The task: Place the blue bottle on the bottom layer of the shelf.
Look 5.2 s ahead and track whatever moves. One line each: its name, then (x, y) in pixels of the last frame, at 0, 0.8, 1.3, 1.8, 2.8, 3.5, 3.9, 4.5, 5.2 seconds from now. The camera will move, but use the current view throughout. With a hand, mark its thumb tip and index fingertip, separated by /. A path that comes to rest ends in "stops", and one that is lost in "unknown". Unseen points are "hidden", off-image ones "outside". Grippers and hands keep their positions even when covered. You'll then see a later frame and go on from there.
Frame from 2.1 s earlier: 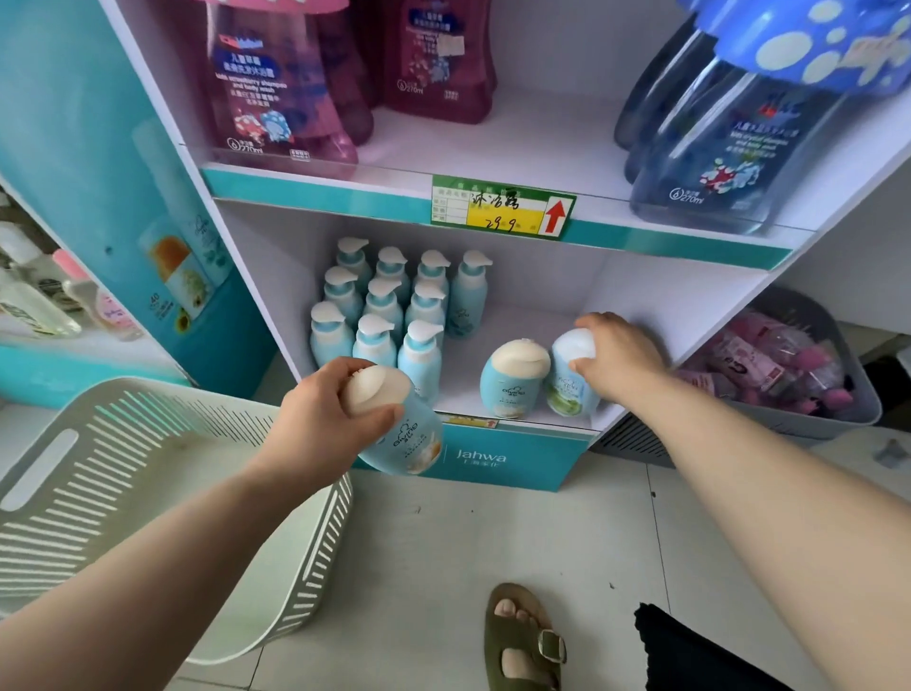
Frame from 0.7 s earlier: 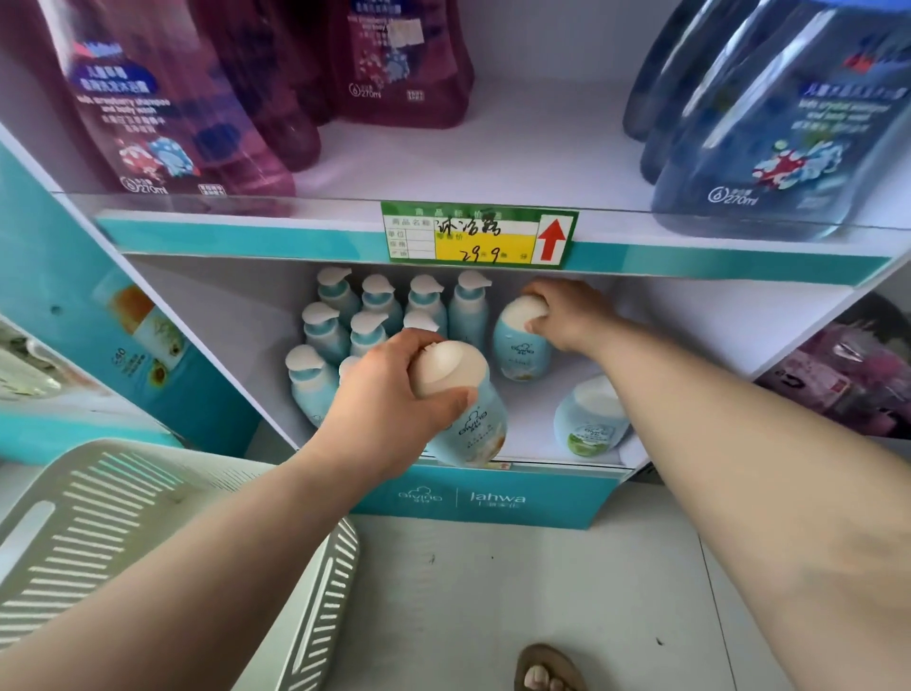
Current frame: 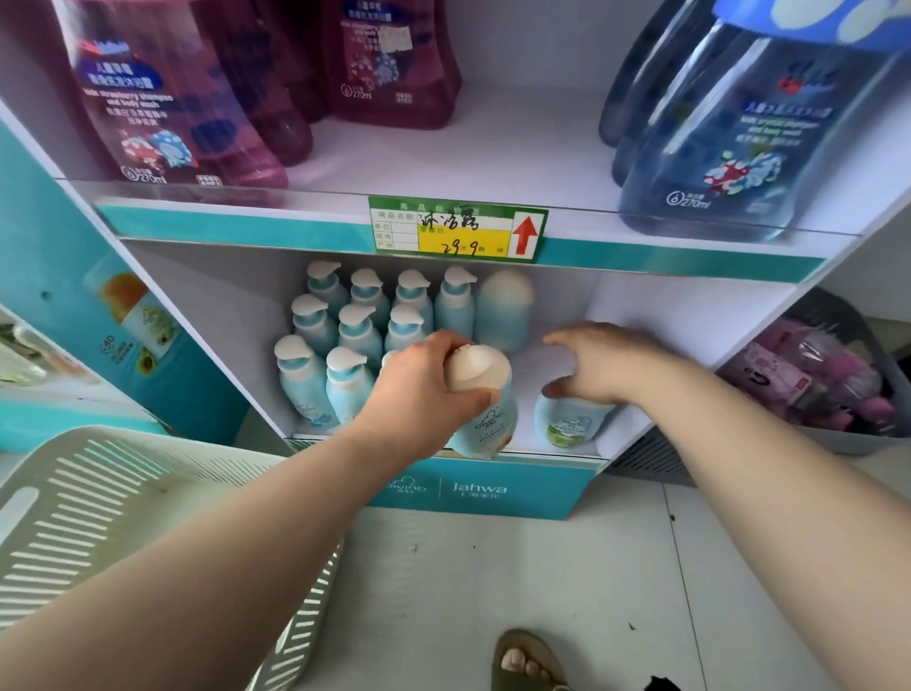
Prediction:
light blue bottle with cream cap: (481, 400) (518, 403) (513, 390) (512, 391) hidden hidden hidden hidden (509, 387)
pale blue bottle with white cap and green label: (571, 413) (566, 351) (553, 323) (562, 320) hidden hidden hidden hidden (565, 300)
left hand: (494, 388)/(475, 344) (528, 403)/(525, 360) (522, 391)/(519, 346) (502, 403)/(505, 331) outside outside outside outside outside
right hand: (545, 386)/(544, 332) (588, 330)/(580, 312) (578, 314)/(574, 269) (580, 343)/(578, 278) outside outside outside outside outside

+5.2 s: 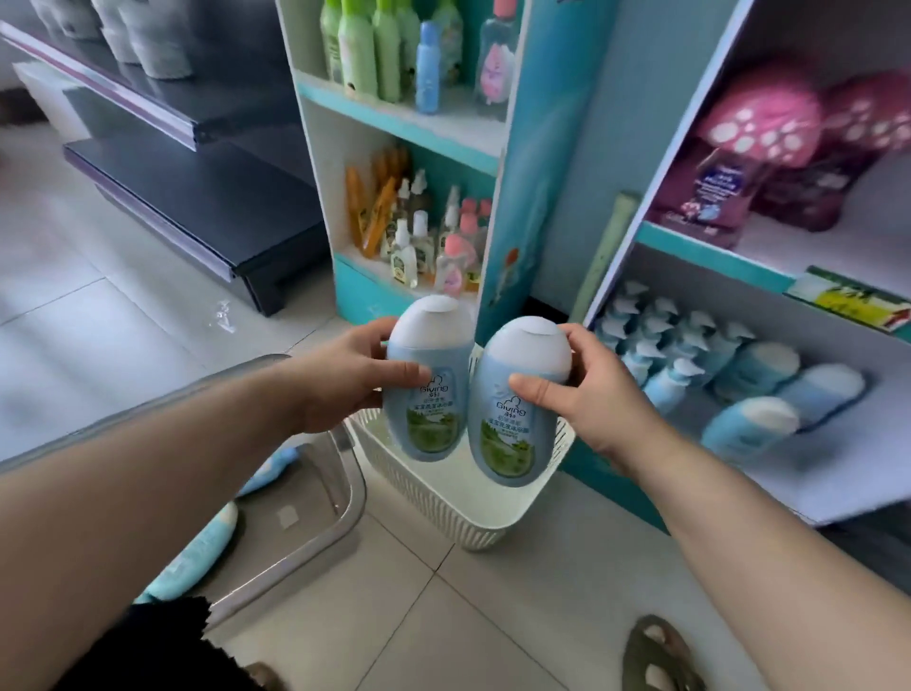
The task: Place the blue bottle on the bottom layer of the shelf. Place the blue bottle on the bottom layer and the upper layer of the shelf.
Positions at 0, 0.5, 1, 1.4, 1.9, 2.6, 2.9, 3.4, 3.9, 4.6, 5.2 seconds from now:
light blue bottle with cream cap: (749, 427) (749, 427) (749, 427) (749, 427) (749, 427) (749, 427) (761, 426) (754, 401) (774, 392) hidden hidden
pale blue bottle with white cap and green label: (427, 378) (701, 424) (741, 420) (727, 419) (730, 424) (839, 442) (826, 439) (812, 438) (816, 432) hidden hidden
pale blue bottle with white cap and green label: (518, 400) (818, 478) (840, 449) (811, 423) (810, 412) (878, 389) stops
left hand: (425, 380)/(440, 336) (701, 434)/(688, 388) (745, 434)/(730, 393) (728, 432)/(721, 402) (732, 437)/(722, 405) (794, 447)/(781, 405) (768, 434)/(766, 390) (751, 392)/(767, 366) (749, 391)/(781, 344) (362, 343)/(365, 281) (129, 564)/(125, 514)
right hand: (509, 384)/(528, 348) (795, 466)/(823, 419) (836, 447)/(861, 419) (829, 418)/(847, 394) (852, 400)/(846, 380) (836, 444)/(837, 407) (837, 436)/(845, 405) (843, 423)/(832, 403) (829, 428)/(833, 384) (434, 374)/(438, 313) (225, 489)/(218, 445)

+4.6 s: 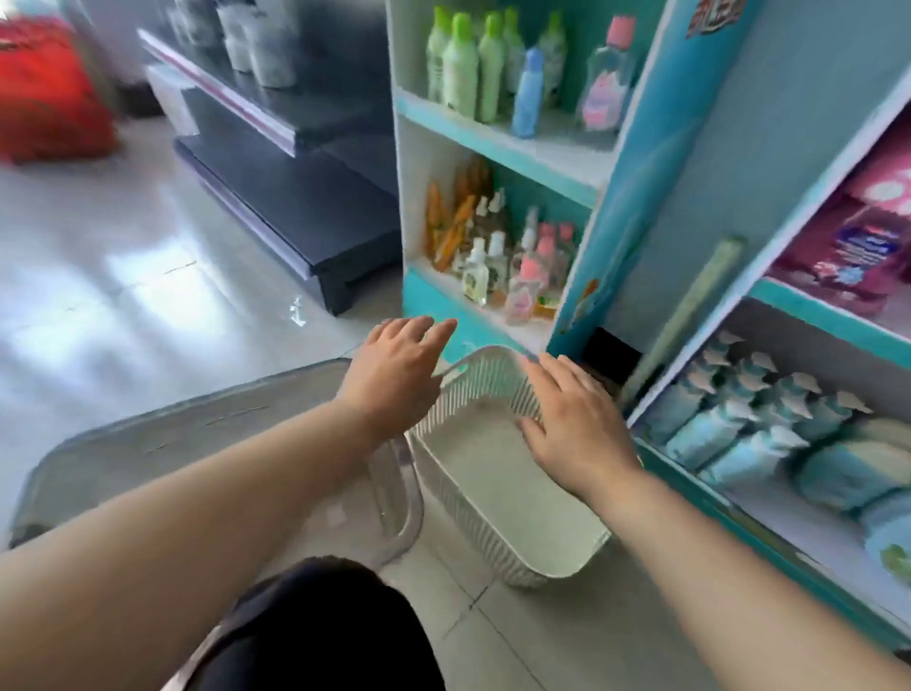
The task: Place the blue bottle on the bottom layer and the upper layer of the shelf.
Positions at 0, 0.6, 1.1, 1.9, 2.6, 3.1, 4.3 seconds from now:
light blue bottle with cream cap: hidden (228, 519) (253, 532) (306, 481) (295, 455) (392, 406) (901, 516)
pale blue bottle with white cap and green label: hidden (189, 503) (189, 503) (195, 506) (220, 477) (279, 396) (825, 507)
left hand: (441, 369)/(452, 307) (191, 543)/(192, 494) (256, 558)/(256, 501) (231, 523)/(217, 482) (232, 474)/(240, 463) (308, 376)/(332, 377) (792, 515)/(780, 474)
right hand: (511, 411)/(522, 348) (284, 487)/(282, 441) (287, 507)/(285, 472) (296, 488)/(308, 457) (287, 467)/(297, 434) (393, 402)/(400, 369) (886, 518)/outside

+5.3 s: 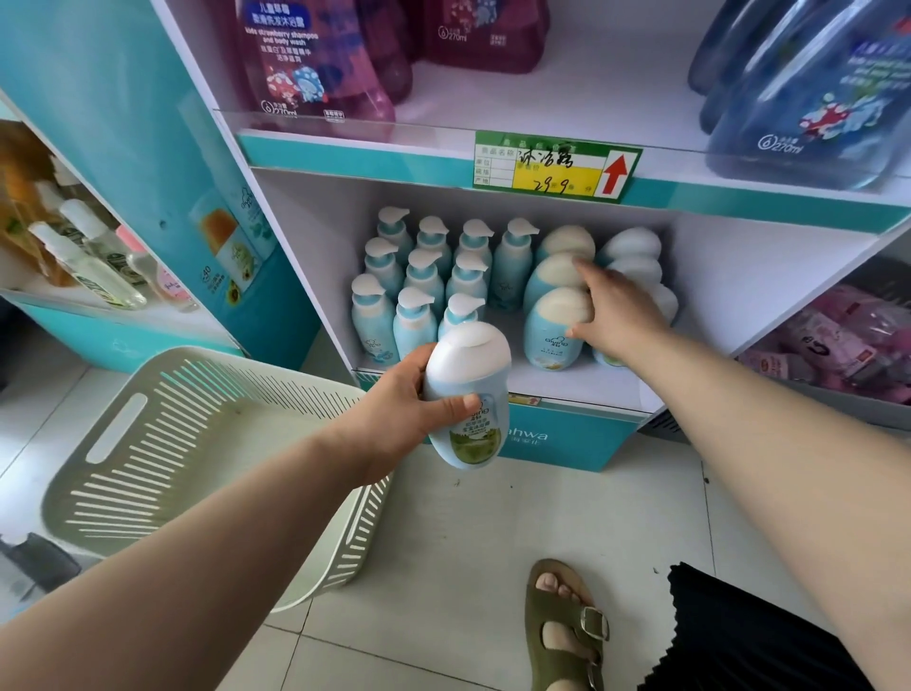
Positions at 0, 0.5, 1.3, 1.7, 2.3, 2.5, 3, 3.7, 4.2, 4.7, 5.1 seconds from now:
pale blue bottle with white cap and green label: (468, 395) (574, 388) (628, 361) (635, 358) stops
small bright blue bottle with cartoon label: outside outside outside outside outside outside outside (10, 680) outside outside (185, 498)
left hand: (482, 406)/(471, 360) (581, 395)/(535, 326) (520, 393)/(498, 346) (143, 428)/(132, 342) outside outside outside outside outside outside outside/(62, 406)
right hand: (574, 324)/(578, 268) (583, 373)/(571, 329) (642, 324)/(640, 297) (273, 393)/(265, 307) outside outside outside outside/(44, 644) outside outside (207, 504)/(186, 414)

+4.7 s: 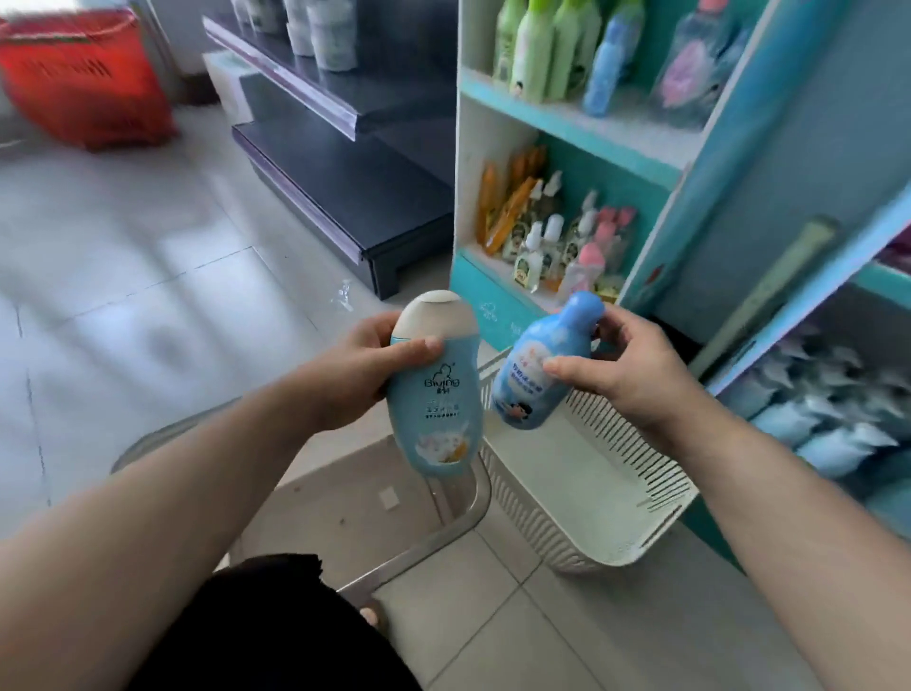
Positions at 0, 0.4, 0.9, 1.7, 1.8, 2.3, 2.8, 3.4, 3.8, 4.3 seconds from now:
light blue bottle with cream cap: (434, 385) (783, 443) outside outside outside outside outside hidden hidden hidden
small bright blue bottle with cartoon label: (544, 363) (867, 479) outside outside outside outside outside hidden hidden hidden
left hand: (437, 350)/(450, 342) (813, 420)/(761, 382) outside outside outside outside outside unknown
right hand: (543, 370)/(551, 324) (850, 487)/(883, 434) outside outside outside outside outside unknown

